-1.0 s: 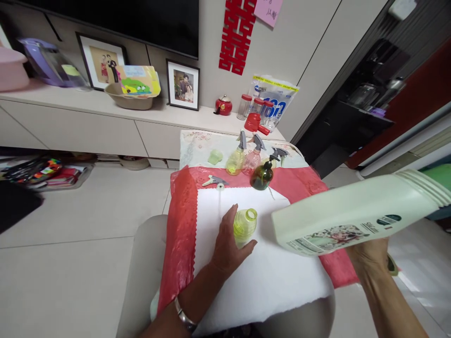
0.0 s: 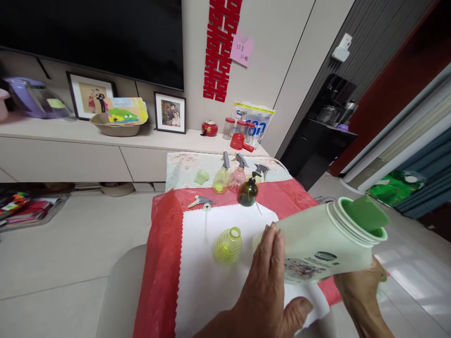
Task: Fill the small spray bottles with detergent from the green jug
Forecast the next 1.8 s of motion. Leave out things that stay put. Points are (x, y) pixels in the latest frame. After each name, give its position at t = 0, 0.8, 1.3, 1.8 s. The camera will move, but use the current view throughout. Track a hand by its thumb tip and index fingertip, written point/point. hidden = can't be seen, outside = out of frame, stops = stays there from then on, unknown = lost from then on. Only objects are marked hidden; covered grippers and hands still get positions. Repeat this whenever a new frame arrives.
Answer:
pale green detergent jug: (321, 246) (305, 271) (310, 277) (331, 276)
left hand: (310, 307)/(281, 237) outside/(302, 222) (344, 329)/(339, 245) (352, 329)/(355, 253)

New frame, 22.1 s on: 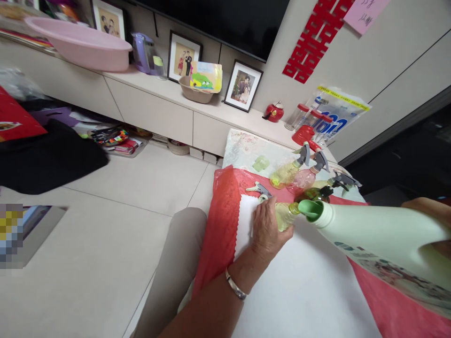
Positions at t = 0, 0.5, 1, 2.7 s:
yellow ribbed spray bottle: (285, 215) (284, 214) (285, 216) (289, 227)
left hand: (288, 225)/(277, 196) (286, 224)/(277, 196) (289, 225)/(282, 200) (262, 214)/(263, 204)

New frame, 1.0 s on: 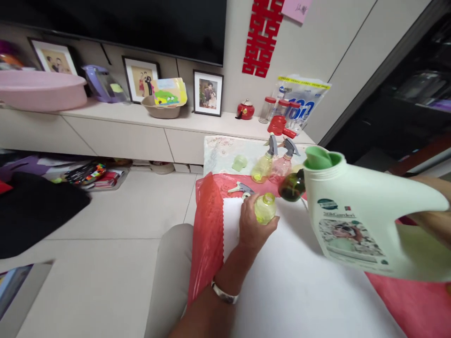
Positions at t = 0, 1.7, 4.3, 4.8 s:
pale green detergent jug: hidden (351, 226) (450, 272) (450, 272)
yellow ribbed spray bottle: (264, 208) (270, 219) (266, 222) (291, 272)
left hand: (272, 216)/(259, 194) (240, 214)/(240, 203) (286, 237)/(268, 208) (306, 309)/(298, 255)

